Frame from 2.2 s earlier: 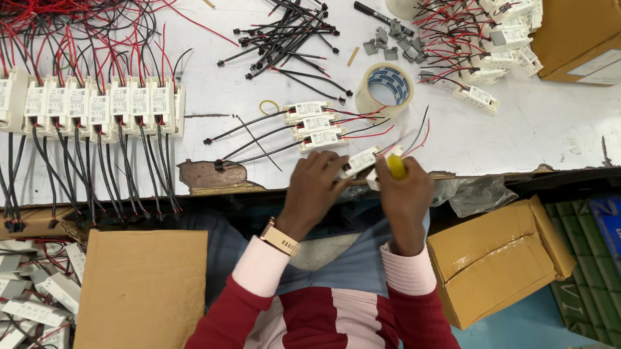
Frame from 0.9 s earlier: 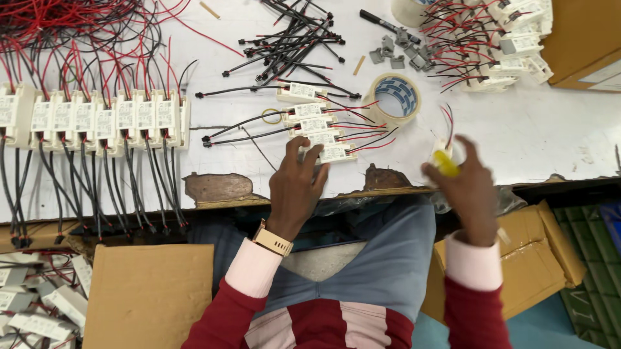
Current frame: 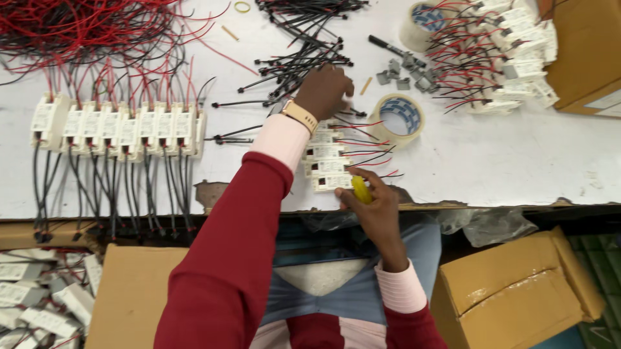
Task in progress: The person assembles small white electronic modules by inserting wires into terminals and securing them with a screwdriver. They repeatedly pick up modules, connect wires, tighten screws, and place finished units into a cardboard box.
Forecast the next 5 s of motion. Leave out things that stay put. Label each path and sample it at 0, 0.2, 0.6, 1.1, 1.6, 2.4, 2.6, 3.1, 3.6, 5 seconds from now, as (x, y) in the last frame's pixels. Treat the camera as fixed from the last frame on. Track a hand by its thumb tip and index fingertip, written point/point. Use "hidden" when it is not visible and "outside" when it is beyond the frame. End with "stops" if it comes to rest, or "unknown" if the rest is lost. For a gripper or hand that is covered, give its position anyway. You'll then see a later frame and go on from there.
yellow-handled screwdriver: (363, 191) (364, 188) (386, 184) (352, 187) (363, 181) (400, 191) (399, 196) (374, 200) (363, 205) (388, 158)
black connector cable: hidden hidden (327, 30) (266, 149) (276, 154) (332, 146) (329, 158) (295, 200) (297, 204) (297, 177)
black connector cable: hidden hidden (328, 32) (259, 152) (259, 157) (236, 143) stops
left hand: (343, 105)/(345, 96) (346, 104)/(347, 100) (293, 17)/(296, 13) (223, 144)/(233, 142) (223, 139)/(210, 131) (235, 151)/(207, 135) (238, 164)/(213, 146) (311, 201)/(310, 193) (315, 200)/(314, 189) (310, 170)/(307, 168)
right hand: (338, 193)/(349, 171) (341, 190)/(349, 169) (360, 172)/(360, 158) (341, 153)/(326, 156) (336, 164)/(335, 173) (383, 164)/(380, 169) (377, 174)/(373, 177) (351, 182)/(345, 183) (341, 191)/(336, 191) (423, 136)/(388, 166)

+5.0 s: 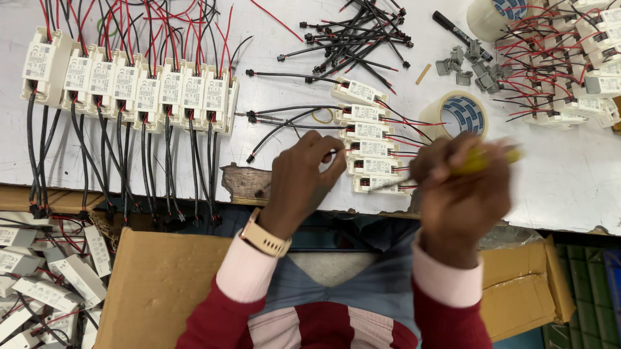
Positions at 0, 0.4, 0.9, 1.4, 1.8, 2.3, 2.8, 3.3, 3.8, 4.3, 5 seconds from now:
yellow-handled screwdriver: (456, 167) (461, 113) (442, 103) (427, 100) (423, 103) (423, 108) (432, 127) (527, 183) (532, 186) (479, 148) (422, 128)
black connector cable: (325, 158) (277, 166) (277, 164) (277, 160) (277, 159) (278, 149) (273, 147) (288, 139) stops
black connector cable: (282, 125) (282, 125) (282, 125) (282, 125) (282, 125) (282, 125) (282, 125) (277, 113) (290, 98) (318, 166) (309, 163)
left hand: (344, 154)/(340, 150) (343, 151)/(337, 146) (344, 150)/(337, 147) (345, 147)/(339, 144) (344, 146)/(338, 145) (342, 146)/(337, 147) (336, 141)/(335, 129) (265, 105)/(273, 102) (281, 97)/(274, 98) (339, 161)/(335, 158) (336, 159)/(328, 159)
right hand: (513, 153)/(452, 174) (576, 91)/(474, 126) (470, 66)/(434, 110) (450, 62)/(423, 100) (444, 67)/(419, 110) (444, 72)/(426, 107) (482, 96)/(445, 120) (604, 168)/(528, 179) (601, 171)/(527, 184) (529, 126)/(475, 152) (441, 95)/(419, 134)

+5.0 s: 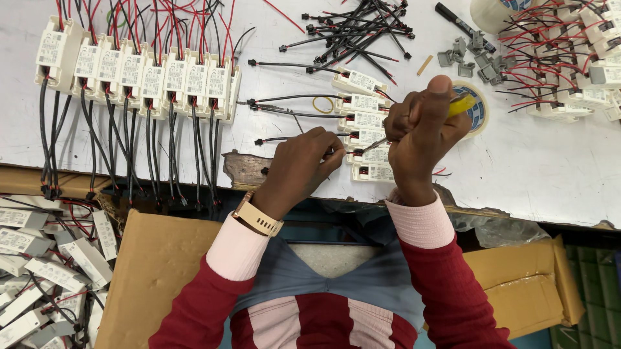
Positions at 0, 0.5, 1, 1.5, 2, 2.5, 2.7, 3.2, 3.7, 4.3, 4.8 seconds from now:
yellow-handled screwdriver: (427, 120) (422, 120) (426, 119) (424, 117) (427, 116) (425, 118) (428, 118) (496, 136) (481, 216) (458, 206) (474, 174)
black connector cable: hidden hidden hidden hidden hidden hidden hidden hidden (312, 31) (316, 61) (405, 162)
left hand: (342, 152)/(335, 152) (346, 153)/(338, 150) (346, 155)/(337, 157) (343, 155)/(337, 155) (343, 155)/(335, 155) (344, 154)/(339, 151) (344, 155)/(339, 151) (339, 147)/(335, 145) (313, 41)/(309, 40) (338, 64)/(332, 56) (351, 199)/(347, 186)
right hand: (446, 87)/(424, 127) (432, 87)/(419, 121) (438, 82)/(425, 126) (435, 80)/(422, 122) (438, 80)/(425, 123) (432, 83)/(422, 121) (445, 81)/(424, 119) (532, 114)/(486, 135) (460, 194)/(461, 218) (437, 189)/(426, 200) (453, 146)/(441, 150)

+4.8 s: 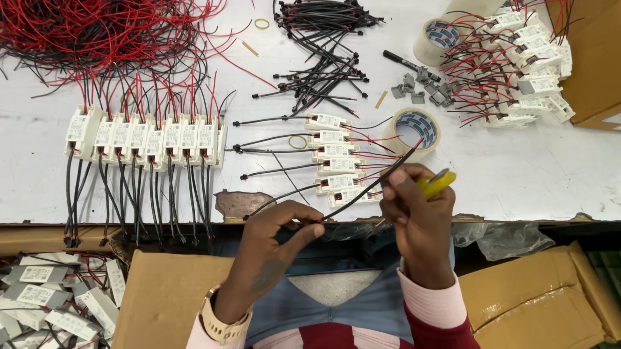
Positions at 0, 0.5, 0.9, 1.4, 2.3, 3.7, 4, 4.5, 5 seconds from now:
yellow-handled screwdriver: (425, 193) (366, 248) (388, 246) (376, 255) (401, 179) (386, 177) (390, 174) (399, 177) (468, 205)
black connector cable: (364, 191) (321, 230) (326, 238) (320, 240) (280, 233) (280, 218) (280, 211) (282, 211) (308, 208)
left hand: (323, 229)/(319, 219) (341, 234)/(338, 217) (334, 247)/(334, 243) (340, 236)/(344, 226) (339, 215)/(331, 215) (336, 215)/(333, 217) (334, 214)/(331, 214) (337, 211)/(335, 209) (318, 211)/(323, 196)
right hand: (400, 172)/(393, 176) (339, 241)/(339, 243) (364, 235)/(357, 230) (357, 236)/(354, 238) (441, 156)/(404, 193) (408, 155)/(392, 184) (412, 155)/(396, 185) (429, 158)/(402, 186) (519, 197)/(462, 215)

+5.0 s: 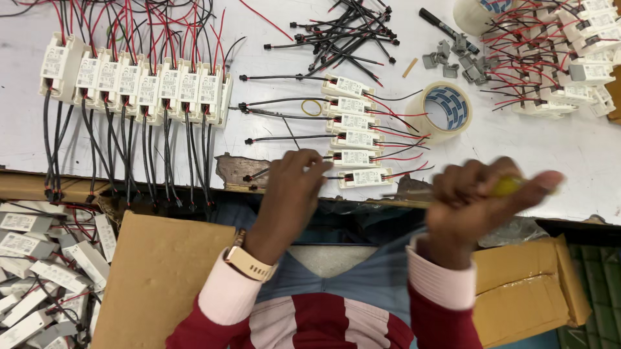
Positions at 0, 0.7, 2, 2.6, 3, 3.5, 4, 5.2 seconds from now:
yellow-handled screwdriver: (490, 188) (502, 175) (502, 176) (502, 174) (501, 174) (512, 162) (516, 169) (516, 169)
white module with red and black wires: (365, 177) (368, 171) (358, 179) (358, 179) (364, 178) (365, 166) (377, 165) (371, 181)
white module with red and black wires: (352, 158) (362, 151) (351, 162) (351, 162) (361, 159) (359, 145) (363, 158) (363, 158)
white module with red and black wires: (355, 140) (360, 137) (353, 147) (353, 147) (358, 143) (356, 126) (362, 143) (362, 143)
black connector cable: (315, 177) (310, 182) (310, 182) (310, 182) (310, 182) (310, 182) (310, 182) (291, 190)
small gray terminal cap: hidden hidden hidden hidden hidden hidden (462, 59) (366, 178)
left hand: (322, 181)/(330, 166) (369, 185)/(373, 144) (297, 95)/(294, 95) (331, 96)/(330, 72) (381, 195)/(382, 139) (377, 181)/(373, 128) (384, 179)/(370, 127) (340, 179)/(345, 176)
right hand: (552, 184)/(481, 198) (467, 144)/(477, 155) (462, 146)/(471, 154) (465, 146)/(474, 153) (465, 146)/(476, 156) (444, 148)/(461, 142) (458, 68)/(461, 60) (361, 191)/(362, 168)

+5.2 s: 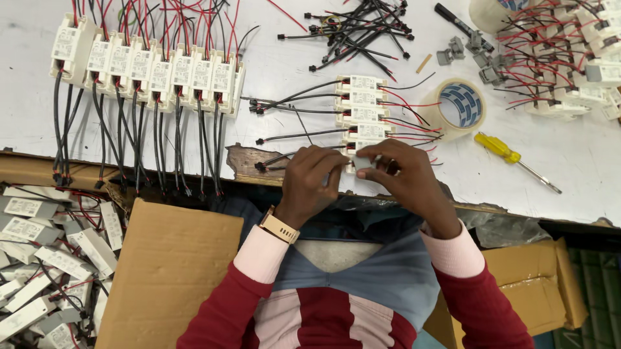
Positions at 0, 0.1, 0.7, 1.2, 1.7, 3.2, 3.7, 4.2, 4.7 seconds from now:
white module with red and black wires: (369, 167) (367, 165) (366, 166) (358, 165) (368, 171) (377, 200) (352, 205) (321, 208) outside
black connector cable: (291, 168) (287, 167) (283, 167) (285, 167) (301, 157) (480, 116) (398, 151) (197, 185) hidden
small gray terminal cap: (364, 163) (363, 164) (356, 166) (346, 163) (356, 171) (385, 189) (356, 196) (308, 191) hidden
left hand: (339, 164)/(343, 159) (334, 168)/(342, 162) (332, 169)/(341, 161) (341, 165)/(338, 154) (360, 182)/(361, 155) (412, 204)/(390, 160) (386, 205)/(359, 180) (306, 214)/(302, 188) outside
right hand: (358, 176)/(360, 153) (360, 176)/(362, 155) (348, 180)/(352, 163) (352, 180)/(347, 162) (359, 191)/(371, 155) (402, 196)/(386, 173) (356, 202)/(349, 194) (339, 190)/(331, 171) (388, 175)/(384, 169)

